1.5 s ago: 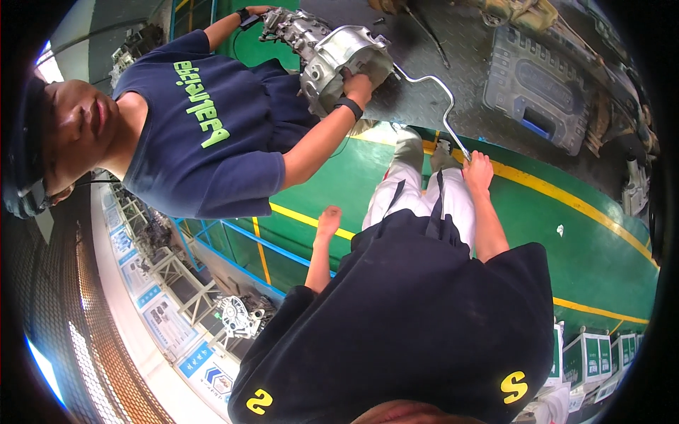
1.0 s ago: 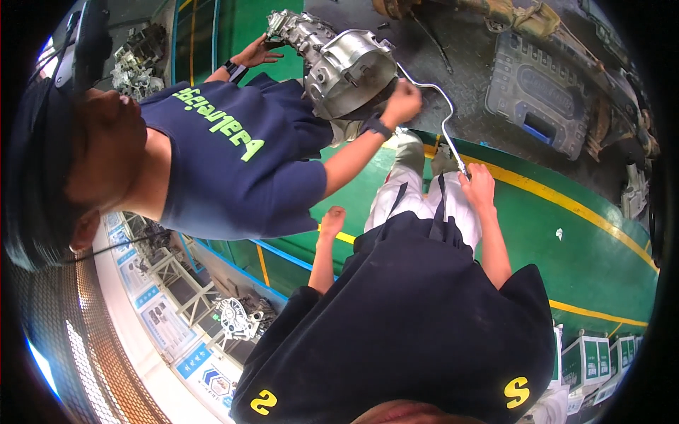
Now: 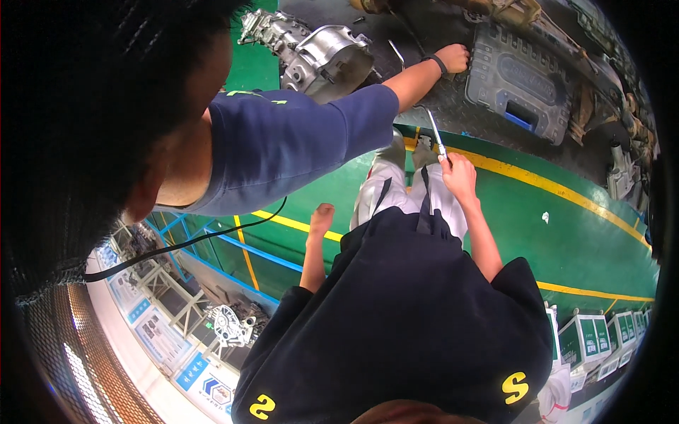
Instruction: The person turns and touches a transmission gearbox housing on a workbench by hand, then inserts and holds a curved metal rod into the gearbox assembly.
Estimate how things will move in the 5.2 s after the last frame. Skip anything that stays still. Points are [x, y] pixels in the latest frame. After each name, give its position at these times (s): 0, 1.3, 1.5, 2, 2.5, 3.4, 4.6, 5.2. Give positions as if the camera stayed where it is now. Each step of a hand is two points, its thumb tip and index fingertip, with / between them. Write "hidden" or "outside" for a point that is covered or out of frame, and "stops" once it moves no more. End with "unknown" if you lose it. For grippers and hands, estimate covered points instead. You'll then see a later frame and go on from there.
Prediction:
curved metal rod (speed wrench): [423, 107] [418, 103] [416, 102] [410, 99] [409, 98] [384, 107] [401, 103] [405, 104]
left hand: [331, 207]/[331, 206] [326, 208]/[325, 206] [326, 208]/[325, 207] [324, 211]/[322, 210] [327, 208]/[326, 207] [337, 192]/[335, 190] [391, 100]/[388, 92] [401, 106]/[403, 89]
right hand: [443, 156]/[449, 160] [456, 163]/[460, 165] [453, 164]/[457, 166] [451, 157]/[454, 157] [447, 148]/[449, 146] [434, 150]/[437, 145] [426, 153]/[429, 149] [429, 156]/[432, 151]

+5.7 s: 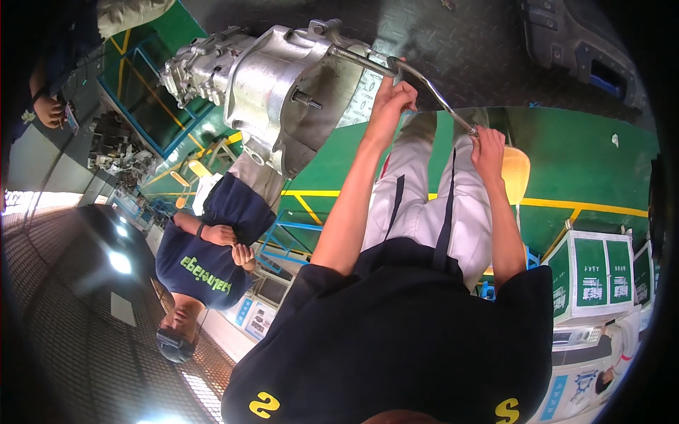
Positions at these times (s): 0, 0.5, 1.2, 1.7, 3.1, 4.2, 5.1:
curved metal rod (speed wrench): [418, 76] [439, 87] [439, 68] [414, 38] [420, 39] [437, 32] [422, 18]
left hand: [411, 97]/[401, 61] [423, 110]/[425, 79] [386, 197]/[384, 181] [413, 209]/[416, 204] [401, 212]/[399, 203] [211, 158]/[203, 149] [321, 183]/[319, 175]
right hand: [478, 138]/[479, 128] [511, 179]/[514, 169] [544, 172]/[548, 165] [541, 127]/[551, 127] [536, 103]/[537, 94] [530, 102]/[533, 88] [520, 90]/[522, 74]

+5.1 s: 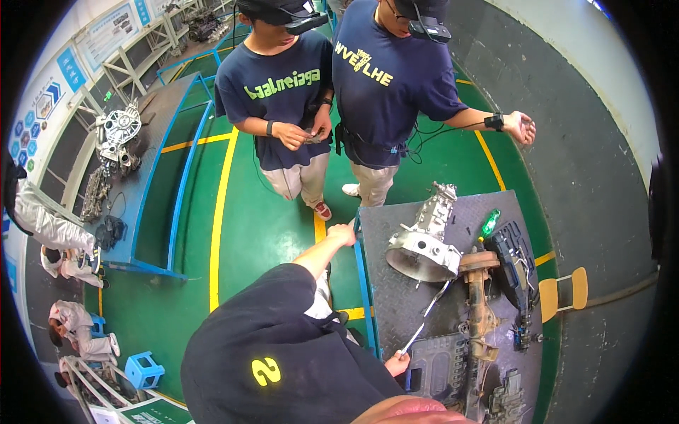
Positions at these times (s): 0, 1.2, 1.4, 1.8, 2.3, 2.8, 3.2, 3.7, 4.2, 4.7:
left hand: [349, 239]/[347, 235] [279, 284]/[273, 282] [279, 287]/[273, 285] [273, 295]/[267, 295] [269, 294]/[264, 299] [269, 291]/[265, 294] [275, 290]/[270, 290] [272, 294]/[268, 294] [267, 296]/[262, 295] [268, 293]/[251, 278]
right hand: [399, 352]/[404, 352] [387, 360]/[388, 359] [390, 357]/[394, 358] [395, 355]/[392, 362] [395, 354]/[396, 363] [409, 358]/[406, 364] [410, 356]/[407, 363] [413, 351]/[411, 361] [407, 349]/[405, 359] [400, 346]/[396, 355]

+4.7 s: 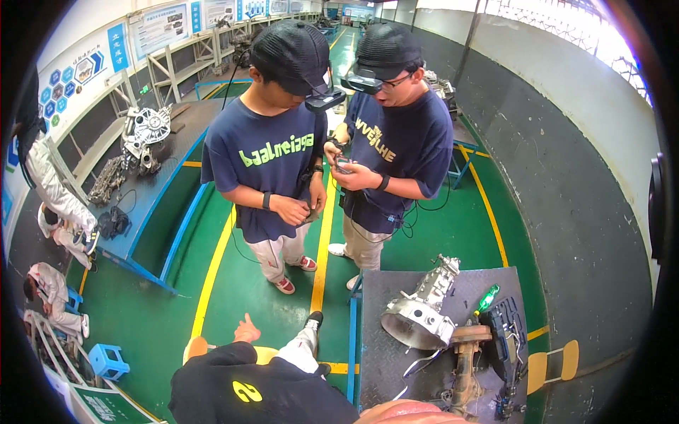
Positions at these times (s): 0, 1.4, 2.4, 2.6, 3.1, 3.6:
left hand: [257, 331]/[244, 313] [277, 328]/[266, 311] [271, 332]/[260, 316] [264, 329]/[254, 317] [255, 344]/[248, 347] [261, 326]/[256, 327]

